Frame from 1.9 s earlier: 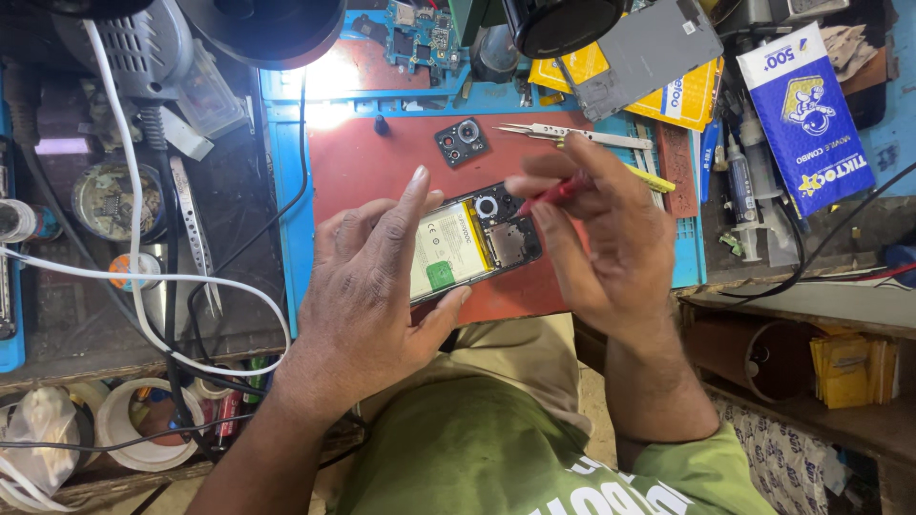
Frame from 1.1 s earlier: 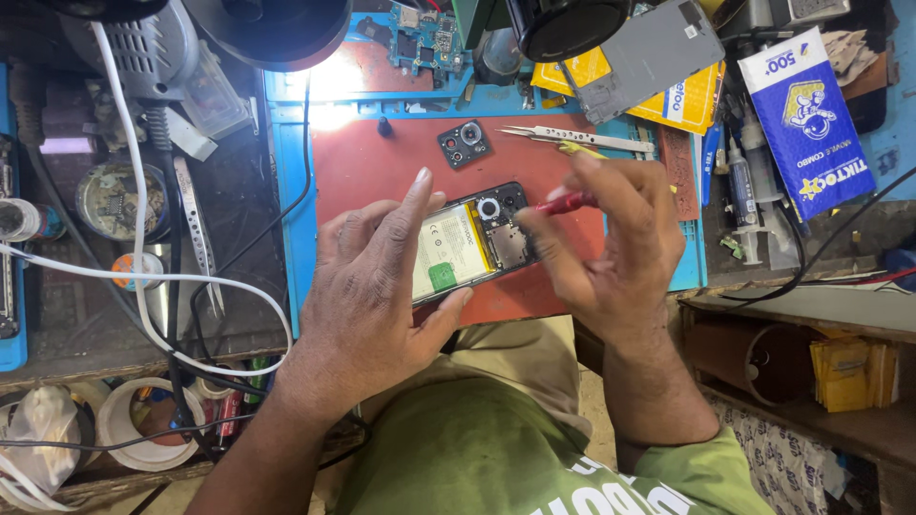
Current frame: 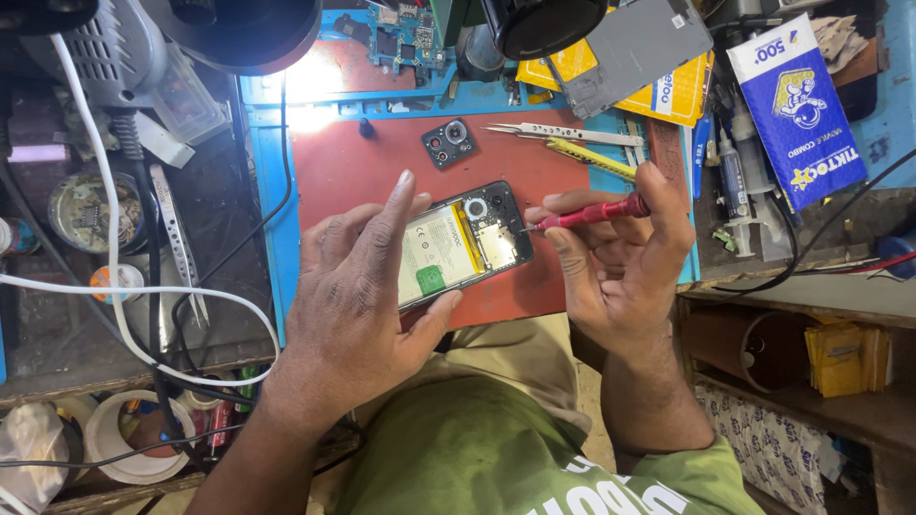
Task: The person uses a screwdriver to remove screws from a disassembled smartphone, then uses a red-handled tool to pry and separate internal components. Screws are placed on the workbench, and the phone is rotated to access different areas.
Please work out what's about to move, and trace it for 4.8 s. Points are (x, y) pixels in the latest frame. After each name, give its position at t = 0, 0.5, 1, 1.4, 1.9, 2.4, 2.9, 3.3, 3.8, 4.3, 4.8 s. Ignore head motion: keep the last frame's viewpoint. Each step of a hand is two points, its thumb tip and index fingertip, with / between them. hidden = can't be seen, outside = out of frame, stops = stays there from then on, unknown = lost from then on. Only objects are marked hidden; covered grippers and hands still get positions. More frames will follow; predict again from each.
opened smartphone with exposed battery: (448, 246) (446, 247) (446, 245) (446, 246) (447, 247) (447, 245) (455, 240) (433, 257) (452, 283) (489, 253) (482, 259)
red-handled screwdriver: (588, 215) (564, 227) (562, 229) (573, 220) (577, 218) (574, 220) (603, 215) (614, 222) (543, 323) (600, 270) (529, 205)
left hand: (452, 303)/(401, 175) (451, 302)/(403, 175) (451, 305)/(403, 175) (452, 302)/(401, 175) (450, 301)/(402, 173) (451, 304)/(403, 177) (451, 299)/(430, 147) (425, 252)/(400, 216) (455, 329)/(427, 281) (415, 334)/(384, 285) (441, 314)/(409, 203)
right hand: (556, 232)/(643, 173) (531, 241)/(601, 195) (525, 244)/(595, 199) (541, 237)/(597, 184) (551, 238)/(603, 166) (555, 246)/(611, 180) (561, 227)/(663, 172) (579, 238)/(616, 187) (493, 357)/(510, 261) (573, 265)/(572, 242) (498, 221)/(560, 144)

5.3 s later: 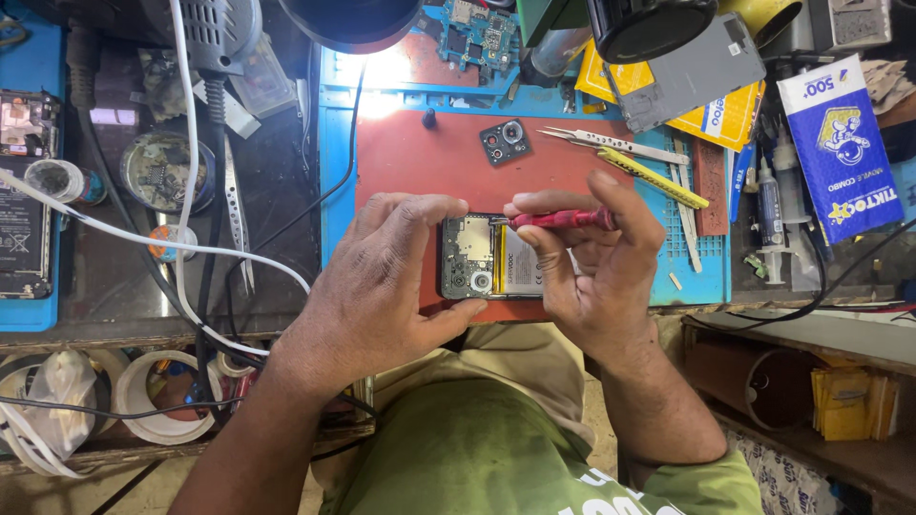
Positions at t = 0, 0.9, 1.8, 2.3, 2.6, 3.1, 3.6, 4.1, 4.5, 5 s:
opened smartphone with exposed battery: (518, 257) (521, 256) (520, 256) (519, 255) (505, 256) (495, 259) (503, 257) (503, 254) (518, 246) (569, 253)
red-handled screwdriver: (561, 219) (545, 195) (543, 196) (548, 203) (535, 200) (500, 199) (506, 184) (509, 179) (480, 194) hidden
left hand: (476, 311)/(455, 203) (478, 309)/(457, 209) (480, 308)/(434, 206) (479, 312)/(435, 200) (477, 309)/(433, 200) (478, 305)/(435, 202) (485, 308)/(431, 208) (484, 306)/(431, 207) (476, 307)/(429, 206) (587, 369)/(608, 318)
right hand: (524, 234)/(591, 180) (505, 216)/(546, 143) (522, 215)/(564, 147) (522, 220)/(591, 138) (507, 219)/(578, 155) (469, 206)/(507, 149) (472, 205)/(514, 133) (488, 199)/(516, 126) (462, 216)/(483, 151) (446, 245)/(426, 179)

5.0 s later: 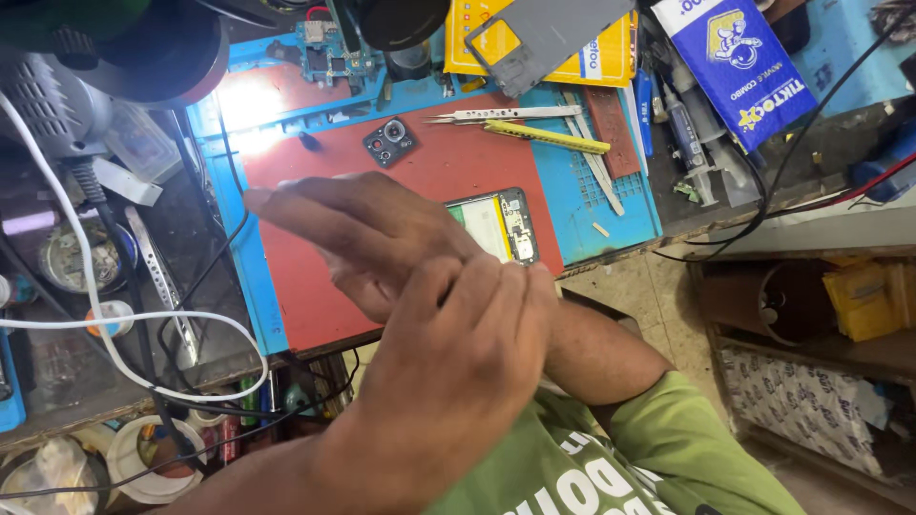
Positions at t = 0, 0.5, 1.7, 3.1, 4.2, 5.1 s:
opened smartphone with exposed battery: (484, 230) (484, 230) (429, 248) (407, 261) (416, 251) (415, 249)
red-handled screwdriver: hidden hidden (510, 131) (490, 171) (534, 194) (508, 178)
left hand: (517, 338)/(522, 285) (601, 474)/(605, 450) (413, 312)/(344, 196) (403, 318)/(368, 219) (412, 305)/(379, 208) (414, 303)/(374, 203)
right hand: (354, 255)/(279, 204) (329, 232)/(281, 176) (504, 149)/(537, 73) (475, 180)/(481, 106) (511, 211)/(555, 141) (484, 196)/(503, 123)

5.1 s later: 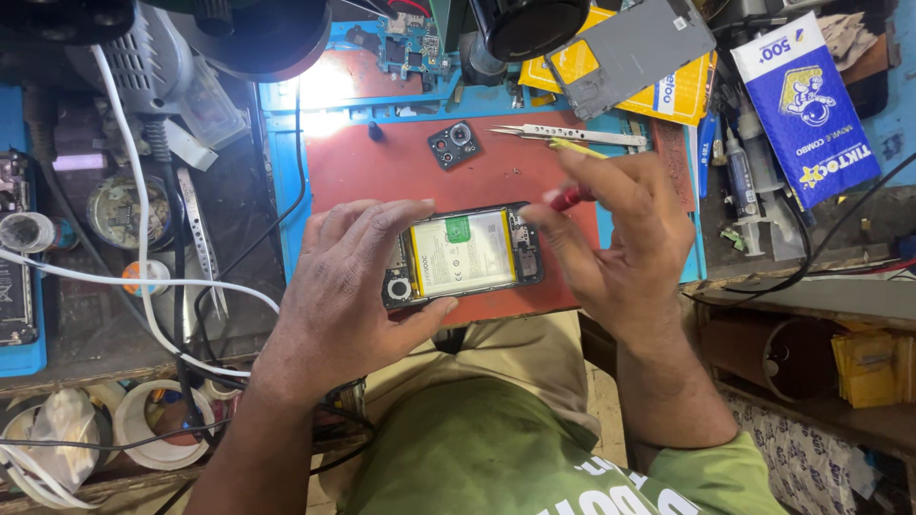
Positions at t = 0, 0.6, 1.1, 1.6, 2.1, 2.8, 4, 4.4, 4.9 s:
red-handled screwdriver: (565, 199) (564, 209) (565, 209) (616, 189) (582, 208) (573, 206) (574, 208) (596, 221) (568, 225)
right hand: (534, 212)/(575, 145) (543, 223)/(584, 162) (532, 221)/(587, 165) (573, 207)/(685, 147) (553, 230)/(628, 171) (555, 216)/(598, 158) (543, 226)/(613, 159) (568, 237)/(646, 177) (549, 237)/(592, 188)

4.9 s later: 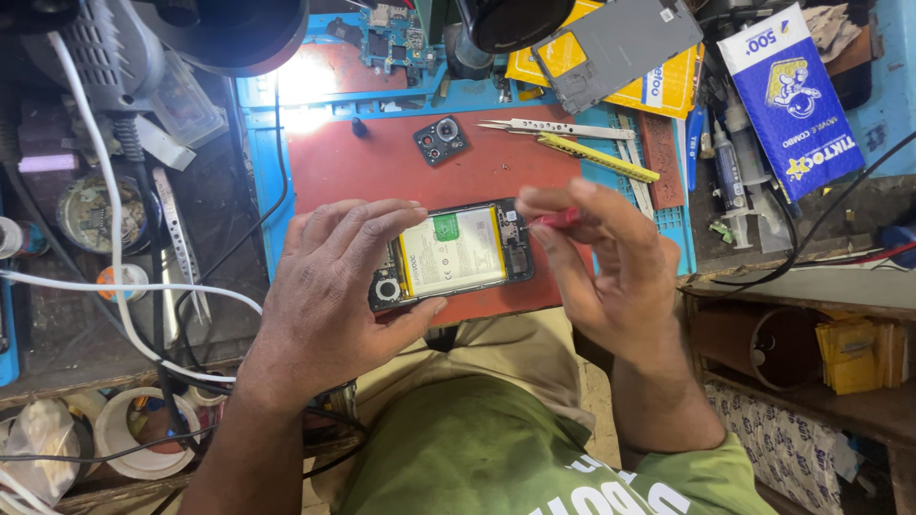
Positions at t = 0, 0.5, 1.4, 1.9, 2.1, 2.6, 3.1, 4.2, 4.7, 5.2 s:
red-handled screwdriver: (558, 220) (578, 205) (574, 209) (571, 210) (567, 216) (569, 234) (560, 243) (553, 230) (547, 234) (545, 235)
right hand: (539, 233)/(582, 183) (552, 221)/(600, 158) (557, 230)/(601, 158) (542, 232)/(604, 162) (541, 239)/(605, 175) (540, 253)/(607, 195) (536, 257)/(600, 205) (519, 238)/(568, 182) (539, 253)/(574, 187) (529, 253)/(570, 199)

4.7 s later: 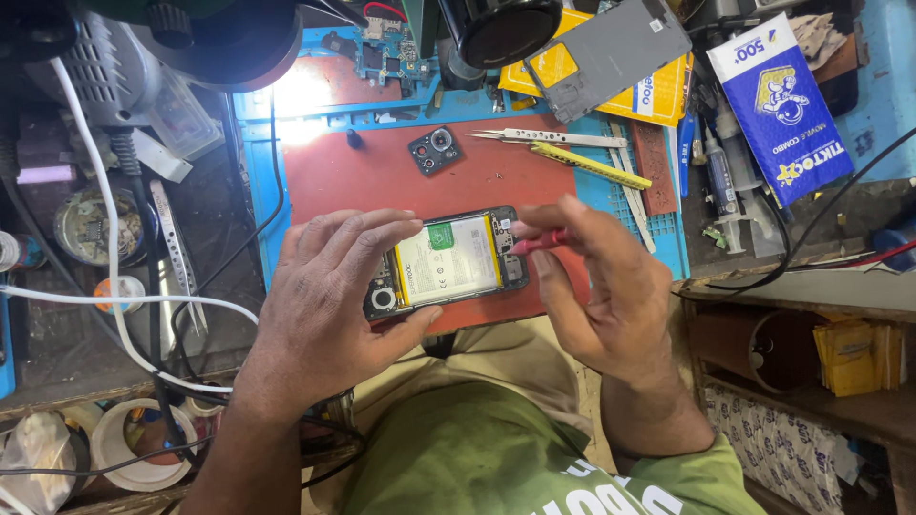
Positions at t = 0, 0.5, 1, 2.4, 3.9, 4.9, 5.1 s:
red-handled screwdriver: (541, 242) (540, 243) (545, 245) (593, 243) (554, 234) (561, 216) (555, 223)
left hand: (432, 313)/(412, 223) (433, 314)/(413, 222) (430, 314)/(410, 222) (431, 312)/(412, 224) (426, 304)/(400, 209) (435, 306)/(402, 205) (436, 304)/(400, 201)
right hand: (534, 260)/(567, 196) (524, 260)/(562, 207) (527, 273)/(581, 209) (558, 260)/(660, 214) (528, 247)/(578, 205) (543, 239)/(594, 167) (529, 241)/(588, 178)

